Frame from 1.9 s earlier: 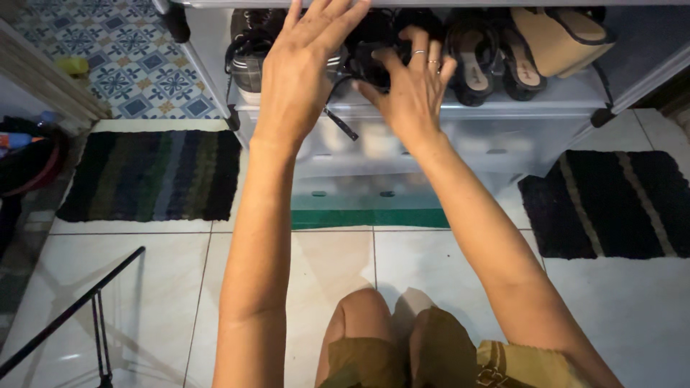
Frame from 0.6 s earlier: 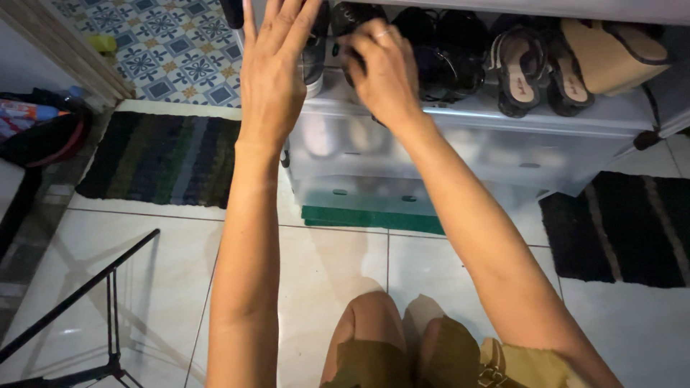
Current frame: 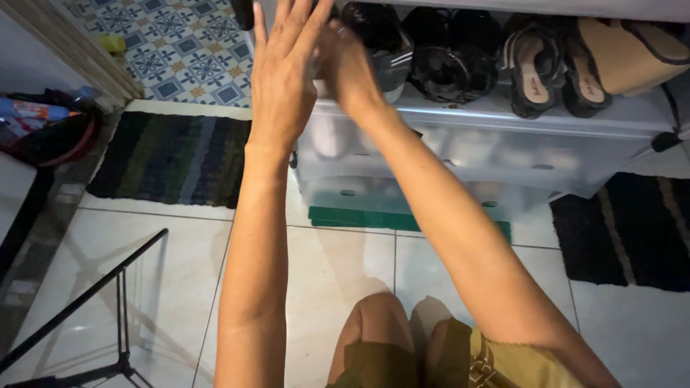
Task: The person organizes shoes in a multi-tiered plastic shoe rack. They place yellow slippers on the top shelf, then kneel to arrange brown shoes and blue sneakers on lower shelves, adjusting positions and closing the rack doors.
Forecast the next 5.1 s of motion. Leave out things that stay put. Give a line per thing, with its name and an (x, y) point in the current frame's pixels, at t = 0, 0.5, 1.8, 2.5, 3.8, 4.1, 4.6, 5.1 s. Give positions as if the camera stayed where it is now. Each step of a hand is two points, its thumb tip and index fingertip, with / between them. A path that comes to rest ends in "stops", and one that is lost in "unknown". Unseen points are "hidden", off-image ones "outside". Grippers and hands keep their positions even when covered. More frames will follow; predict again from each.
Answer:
translucent plastic rack flap: (474, 5) (474, 6) (465, 7) (484, 15) (525, 23) (524, 86) (488, 104) (484, 96)
gray sneaker with white sole: (379, 52) (363, 51) (377, 58) (377, 58) (377, 58) hidden hidden hidden
black sandal with beige insole: (532, 71) (532, 71) (531, 74) (546, 79) (546, 79) hidden hidden hidden
black sandal with beige insole: (583, 78) (583, 78) (583, 78) (580, 90) (620, 94) hidden hidden hidden
left hand: (303, 53)/outside (295, 56)/outside (304, 62)/outside (346, 70)/outside (394, 91)/(400, 31) (414, 132)/(420, 125) (428, 151)/(442, 132) (415, 132)/(428, 120)
right hand: (320, 49)/(304, 29) (363, 66)/(368, 43) (494, 105)/(524, 77) (554, 113)/(585, 101) outside (634, 134)/(641, 125) (535, 157)/(541, 149) (520, 138)/(521, 131)

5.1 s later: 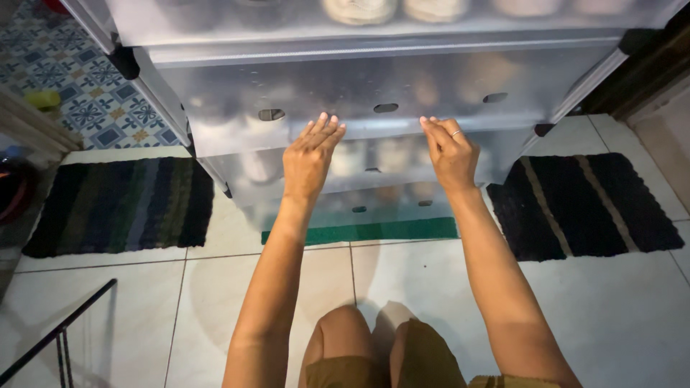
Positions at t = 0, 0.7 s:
left hand: (331, 138)/(340, 125) (323, 63)/(307, 42)
right hand: (425, 126)/(423, 120) (440, 69)/(447, 48)

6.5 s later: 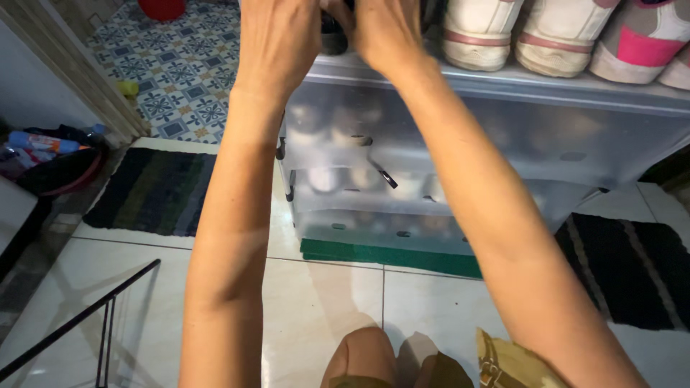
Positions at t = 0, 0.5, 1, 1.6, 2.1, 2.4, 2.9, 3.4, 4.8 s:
translucent plastic rack flap: hidden hidden hidden hidden hidden hidden (595, 29) (515, 39) (562, 31)
pink and gray sneaker: (641, 43) (641, 43) (644, 35) (667, 43) stops
pink and gray sneaker: (679, 67) (679, 67) (679, 67) outside outside outside stops

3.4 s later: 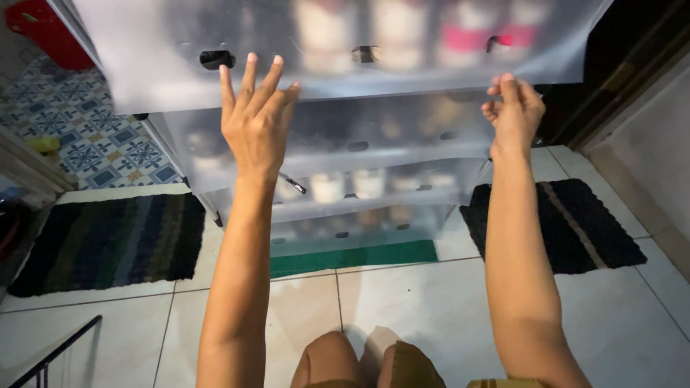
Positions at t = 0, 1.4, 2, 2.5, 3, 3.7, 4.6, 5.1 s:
translucent plastic rack flap: (356, 43) (372, 33) stops
small glossy black shoe: hidden hidden hidden hidden outside outside outside (486, 21)
right hand: (506, 75)/(496, 83) outside unknown

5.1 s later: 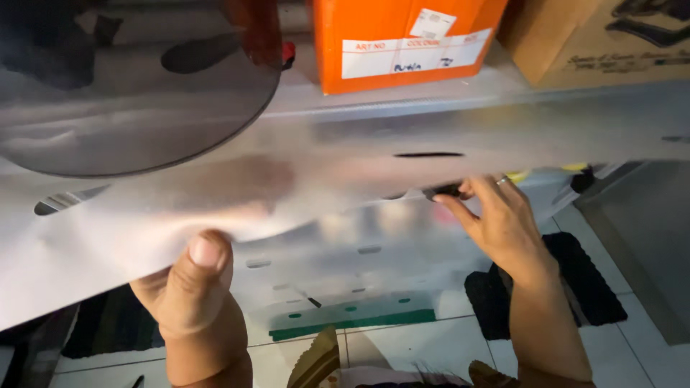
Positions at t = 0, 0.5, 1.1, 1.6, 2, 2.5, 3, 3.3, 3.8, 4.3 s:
translucent plastic rack flap: (377, 160) (400, 188) (352, 185) (335, 144) (330, 153) (349, 182) (324, 166) (327, 169) (329, 179) (330, 173)
small glossy black shoe: (447, 192) hidden hidden (386, 191) (386, 191) hidden hidden hidden hidden hidden
left hand: (205, 248)/(180, 208) (212, 297)/(225, 243) (186, 280)/(159, 243) (168, 218)/(214, 202) (193, 200)/(244, 208) (254, 197)/(216, 182) (215, 193)/(199, 181) (213, 204)/(204, 184) (203, 208)/(200, 195) (209, 220)/(199, 200)
right hand: (443, 199)/(458, 174) (471, 184)/(472, 176) (414, 197)/(418, 195) (319, 208)/(317, 177) (327, 201)/(328, 173) (282, 188)/(278, 166) (276, 187)/(280, 174) (238, 204)/(244, 198) (239, 215)/(252, 215) (237, 224)/(259, 230)

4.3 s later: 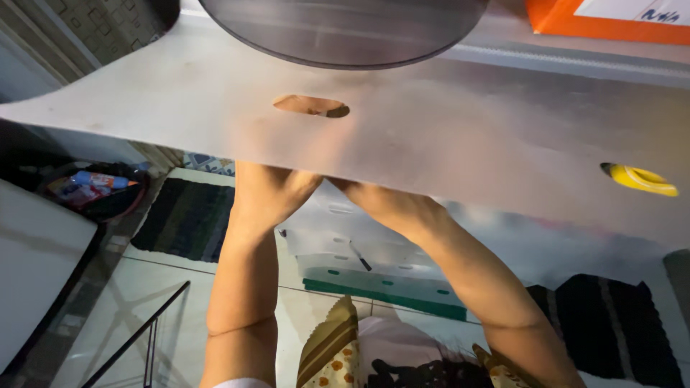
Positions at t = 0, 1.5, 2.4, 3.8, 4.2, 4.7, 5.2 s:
translucent plastic rack flap: (412, 248) (412, 248) hidden hidden (416, 230) stops
translucent plastic rack flap: (447, 135) (461, 151) (473, 171) (446, 163) hidden hidden hidden
left hand: (336, 146)/(333, 123) (327, 173)/(312, 183) (474, 186)/(481, 148) (368, 215)/(351, 194) (381, 231)/(373, 209) (391, 270)/(374, 248) (352, 270)/(324, 259)
right hand: (334, 162)/(353, 174) (572, 196)/(551, 217) (508, 188)/(547, 149) (505, 245)/(557, 239) (455, 242)/(481, 230) (403, 277)/(415, 257) (451, 291)/(477, 284)

